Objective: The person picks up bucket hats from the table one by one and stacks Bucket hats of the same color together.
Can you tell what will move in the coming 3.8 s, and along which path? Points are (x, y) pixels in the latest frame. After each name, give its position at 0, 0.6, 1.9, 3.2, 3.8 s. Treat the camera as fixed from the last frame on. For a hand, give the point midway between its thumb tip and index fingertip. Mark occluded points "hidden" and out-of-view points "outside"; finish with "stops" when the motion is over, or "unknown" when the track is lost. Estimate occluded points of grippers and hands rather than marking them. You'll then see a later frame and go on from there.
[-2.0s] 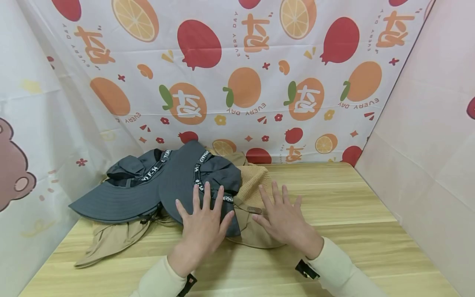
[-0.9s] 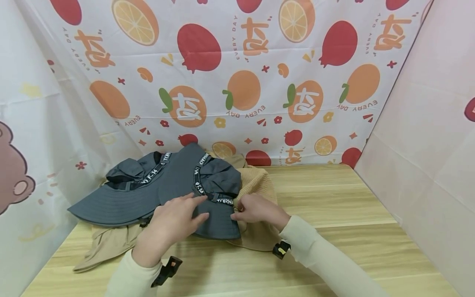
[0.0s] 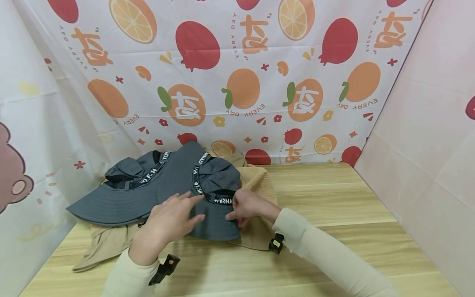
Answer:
dark gray bucket hat with lettered band: (202, 188) (212, 197) (235, 216) (270, 203) (288, 194)
right hand: (219, 219) (232, 220) (269, 215) (305, 190) (321, 178)

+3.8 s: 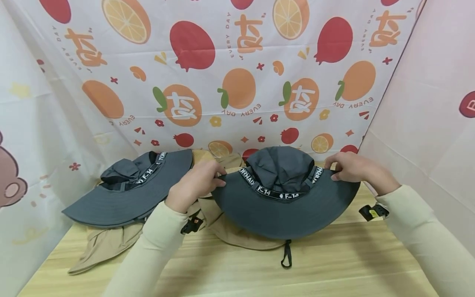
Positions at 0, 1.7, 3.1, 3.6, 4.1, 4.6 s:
dark gray bucket hat with lettered band: (284, 193) (315, 186) (320, 191) (321, 191) (317, 191) (315, 189)
left hand: (213, 181) (256, 170) (266, 176) stops
right hand: (317, 177) (341, 169) (343, 174) (334, 171) (319, 190) (319, 190)

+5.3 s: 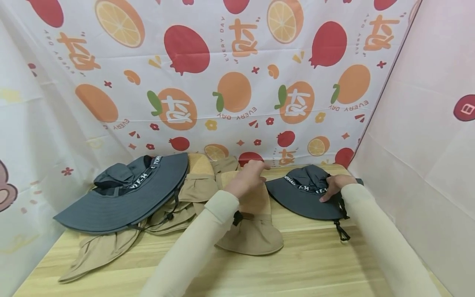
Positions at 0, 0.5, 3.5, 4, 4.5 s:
dark gray bucket hat with lettered band: (125, 193) (125, 193) hidden hidden (118, 184)
left hand: (257, 176) (239, 183) unknown
right hand: (315, 191) (294, 184) (266, 230) stops

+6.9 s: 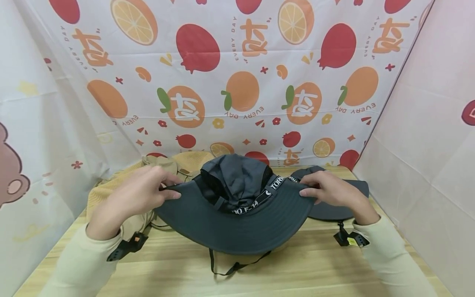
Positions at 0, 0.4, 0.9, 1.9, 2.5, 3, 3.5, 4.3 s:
dark gray bucket hat with lettered band: (236, 204) (249, 201) (269, 198) (291, 190) (306, 185) (318, 181) (327, 184) (326, 186)
left hand: (169, 195) (183, 190) (201, 187) (223, 174) (239, 165) (253, 164) (263, 166) (267, 168)
right hand: (288, 195) (298, 186) (317, 181) (335, 171) (350, 164) (362, 155) (371, 157) (361, 163)

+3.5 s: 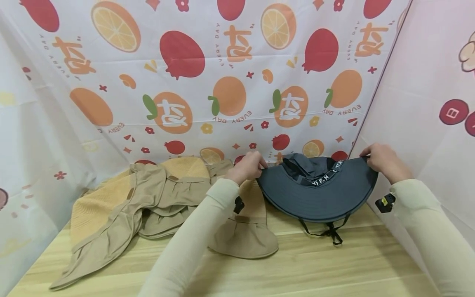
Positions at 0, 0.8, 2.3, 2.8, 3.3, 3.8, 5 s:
dark gray bucket hat with lettered band: (315, 186) (317, 187) (315, 190) (314, 190) (314, 190) (311, 191) (307, 192)
left hand: (252, 170) (256, 172) (256, 178) (256, 179) (257, 181) (262, 190) (270, 197)
right hand: (357, 158) (348, 164) (344, 174) (341, 175) (328, 182) (321, 190) (322, 187)

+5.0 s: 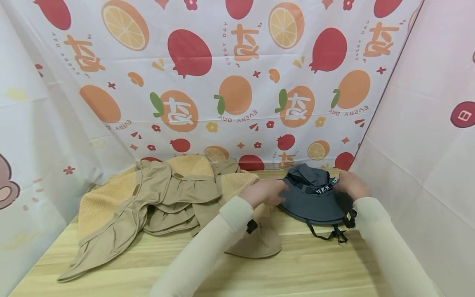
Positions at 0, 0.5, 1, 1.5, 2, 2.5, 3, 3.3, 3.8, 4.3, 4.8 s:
tan bucket hat with woven crown: (246, 218) (246, 218) (246, 218) (246, 218) (246, 218) (236, 218) (238, 218) (245, 213) (258, 205) (263, 203) (266, 203)
left hand: (275, 197) (252, 208) (218, 217) (206, 216) (203, 221) (201, 220) (198, 219) (198, 219) (197, 214) (198, 211) (196, 210)
right hand: (327, 188) (296, 184) (274, 200) (264, 216) (258, 222) (254, 223) (259, 219) (267, 214) (282, 204) (286, 197) (293, 192)

